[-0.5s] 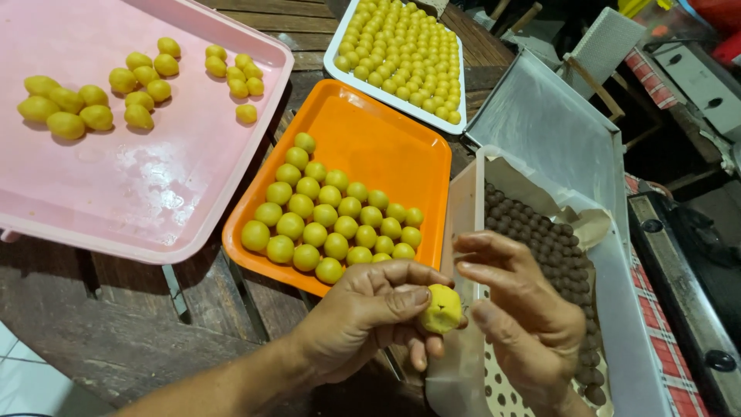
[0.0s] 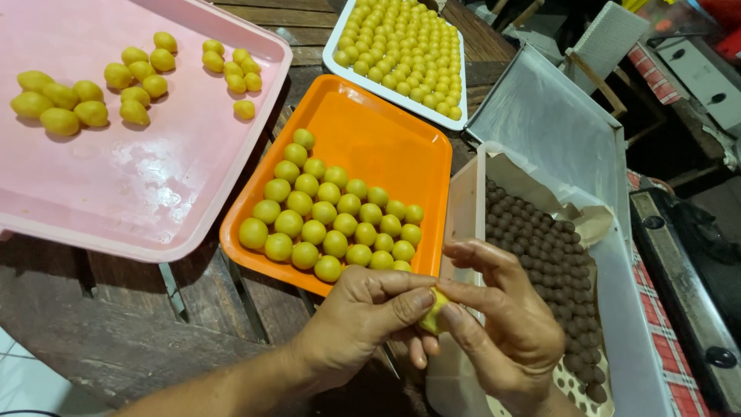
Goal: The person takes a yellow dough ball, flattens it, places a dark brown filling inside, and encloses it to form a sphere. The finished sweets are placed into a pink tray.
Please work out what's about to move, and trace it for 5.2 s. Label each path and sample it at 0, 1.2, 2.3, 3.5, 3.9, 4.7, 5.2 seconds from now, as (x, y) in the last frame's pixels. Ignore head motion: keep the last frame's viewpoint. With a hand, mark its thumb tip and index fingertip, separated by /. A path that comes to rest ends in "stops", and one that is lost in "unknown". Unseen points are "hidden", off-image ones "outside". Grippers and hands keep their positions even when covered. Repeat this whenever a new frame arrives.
yellow dough ball: (434, 310) (427, 310) (436, 302) outside outside (346, 407) (347, 416)
left hand: (429, 297)/(455, 299) (424, 289)/(448, 293) (424, 279)/(455, 311) (341, 403)/(349, 404) (335, 408)/(329, 411) (329, 406)/(349, 378) (327, 403)/(360, 382)
right hand: (449, 309)/(442, 285) (449, 316)/(446, 280) (466, 296)/(452, 243) outside outside/(347, 416) outside/(389, 398) outside/(389, 404)

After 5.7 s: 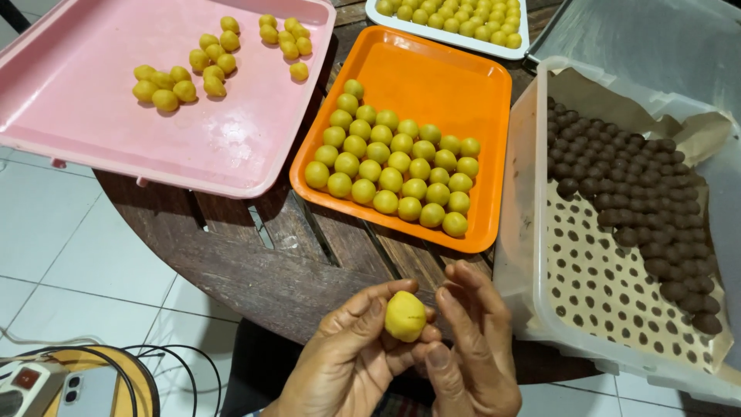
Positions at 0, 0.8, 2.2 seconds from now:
left hand: (383, 304)/(412, 285) (389, 313)/(421, 293) (393, 320)/(396, 294)
right hand: (436, 346)/(441, 296) (411, 340)/(419, 300) (415, 326)/(420, 288)

